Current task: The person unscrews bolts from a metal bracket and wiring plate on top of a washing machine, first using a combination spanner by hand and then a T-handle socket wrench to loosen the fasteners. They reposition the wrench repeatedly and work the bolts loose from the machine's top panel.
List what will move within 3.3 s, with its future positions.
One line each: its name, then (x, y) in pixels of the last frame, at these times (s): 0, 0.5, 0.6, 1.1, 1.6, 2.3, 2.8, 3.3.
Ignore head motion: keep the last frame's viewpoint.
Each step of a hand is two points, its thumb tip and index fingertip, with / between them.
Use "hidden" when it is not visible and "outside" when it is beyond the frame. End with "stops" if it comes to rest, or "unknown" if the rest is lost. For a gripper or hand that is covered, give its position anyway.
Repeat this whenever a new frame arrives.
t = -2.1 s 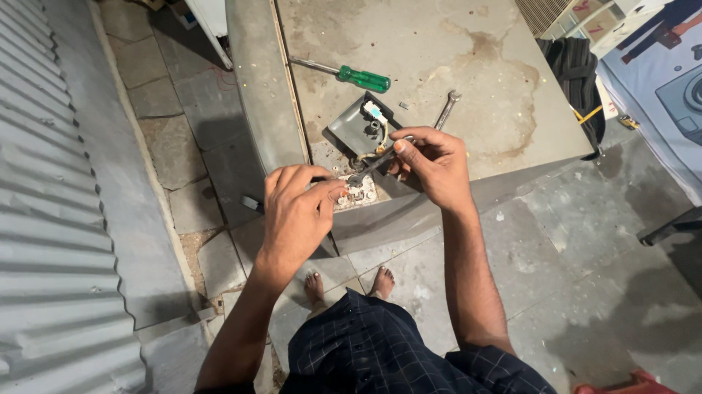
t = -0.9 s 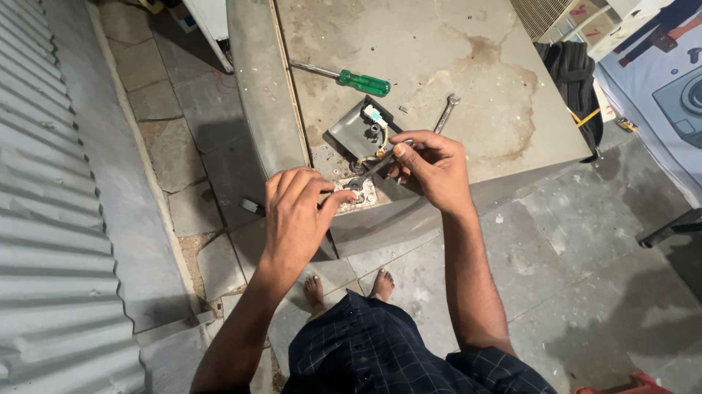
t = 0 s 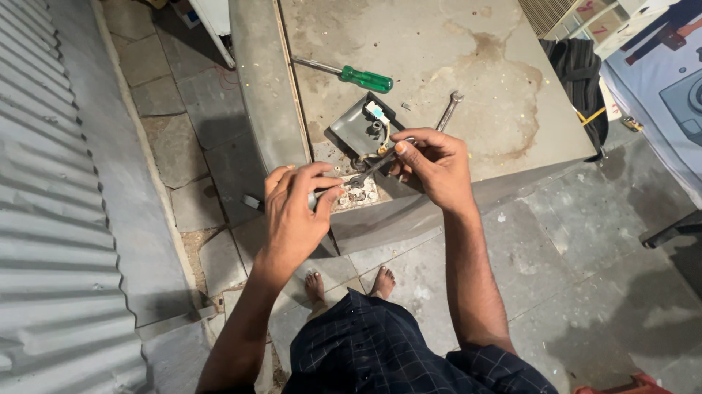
steel open-ended spanner: (380, 163) (380, 163) (379, 163) (379, 164) (376, 164) (378, 165) (416, 112) (435, 110)
small metal bolt: hidden hidden hidden hidden hidden (340, 183) (406, 99) (442, 74)
left hand: (340, 187)/(328, 165) (335, 185)/(322, 168) (343, 190)/(323, 170) (344, 188)/(322, 166) (338, 186)/(315, 153) (335, 188)/(333, 166) (402, 107)/(409, 80) (431, 74)/(442, 45)
right hand: (400, 145)/(395, 138) (400, 146)/(396, 138) (400, 145)/(395, 137) (399, 145)/(394, 138) (397, 146)/(392, 139) (399, 146)/(393, 138) (432, 118)/(437, 100) (455, 124)/(463, 99)

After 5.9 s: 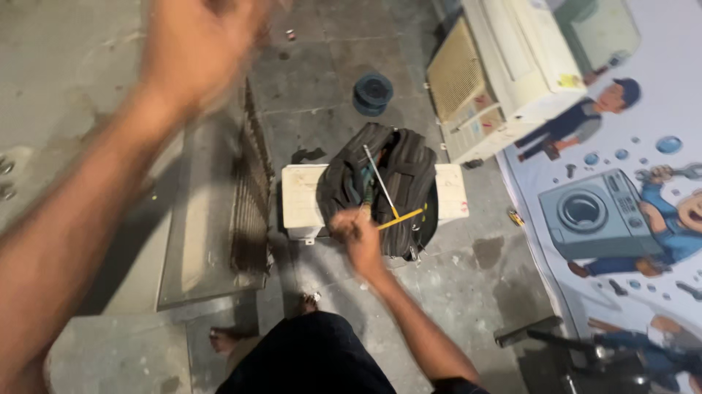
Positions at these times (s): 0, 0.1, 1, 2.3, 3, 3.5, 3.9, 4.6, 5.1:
yellow T-handle socket wrench: (387, 197) (380, 185) hidden outside outside outside outside outside outside
right hand: (334, 245)/(337, 241) (369, 212)/(372, 202) (374, 187)/(392, 181) unknown

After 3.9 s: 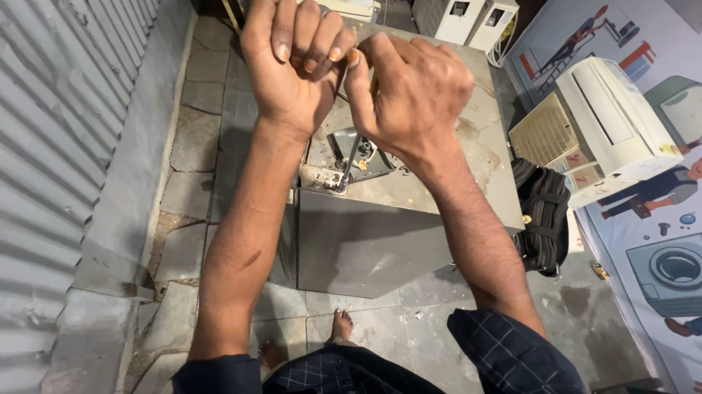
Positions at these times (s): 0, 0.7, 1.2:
yellow T-handle socket wrench: (356, 140) (360, 110) (366, 107)
left hand: outside/(276, 50) (273, 2)/(281, 58) outside/(288, 28)
right hand: (360, 62)/(379, 70) (396, 28)/(403, 52) unknown

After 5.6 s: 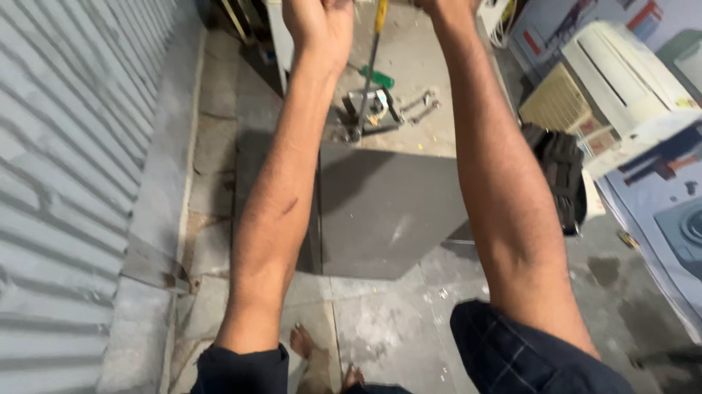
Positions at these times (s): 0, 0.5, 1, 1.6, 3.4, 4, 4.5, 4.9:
yellow T-handle socket wrench: hidden (378, 44) (380, 47) (383, 44) (402, 45) (404, 44) (403, 58) (396, 66)

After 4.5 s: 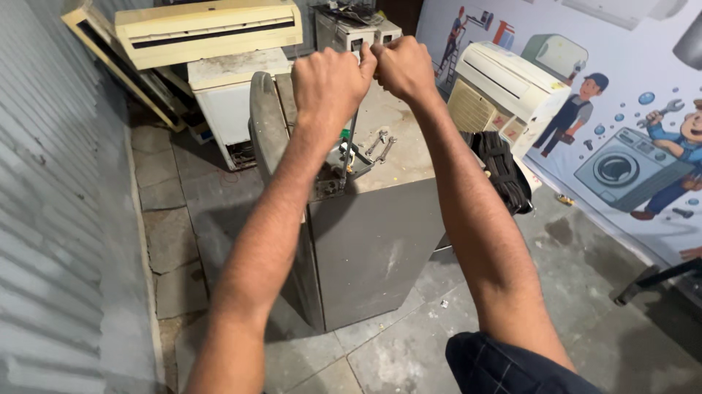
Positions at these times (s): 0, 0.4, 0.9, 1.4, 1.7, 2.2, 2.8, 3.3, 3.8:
left hand: (367, 45)/(343, 75) (357, 48)/(338, 85) (351, 49)/(332, 83) (348, 44)/(330, 78) (328, 51)/(319, 39) (332, 46)/(311, 68) (371, 83)/(338, 90) (372, 81)/(339, 81) (347, 70)/(326, 82)
right hand: (374, 41)/(378, 69) (382, 17)/(375, 40) (391, 8)/(377, 31) (387, 1)/(374, 31) (344, 14)/(356, 30) (352, 32)/(352, 47) (385, 16)/(382, 33) (393, 17)/(397, 35) (361, 21)/(362, 46)

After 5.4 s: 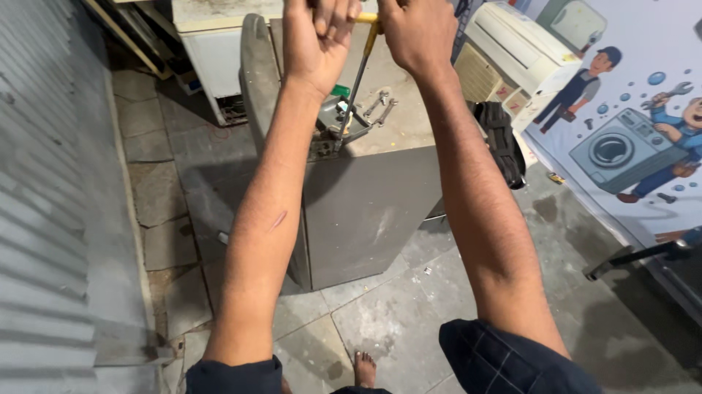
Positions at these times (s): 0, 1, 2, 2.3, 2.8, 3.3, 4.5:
yellow T-handle socket wrench: (361, 68) (336, 66) (337, 68) (338, 69) (337, 68) (338, 73) (338, 74)
left hand: outside/(311, 14) (343, 18)/(309, 21) (354, 40)/(314, 23) (352, 38)/(313, 27) (351, 41)/(313, 29) (358, 37)/(321, 21) outside
right hand: outside/(388, 9) outside outside outside outside outside (316, 6)/outside

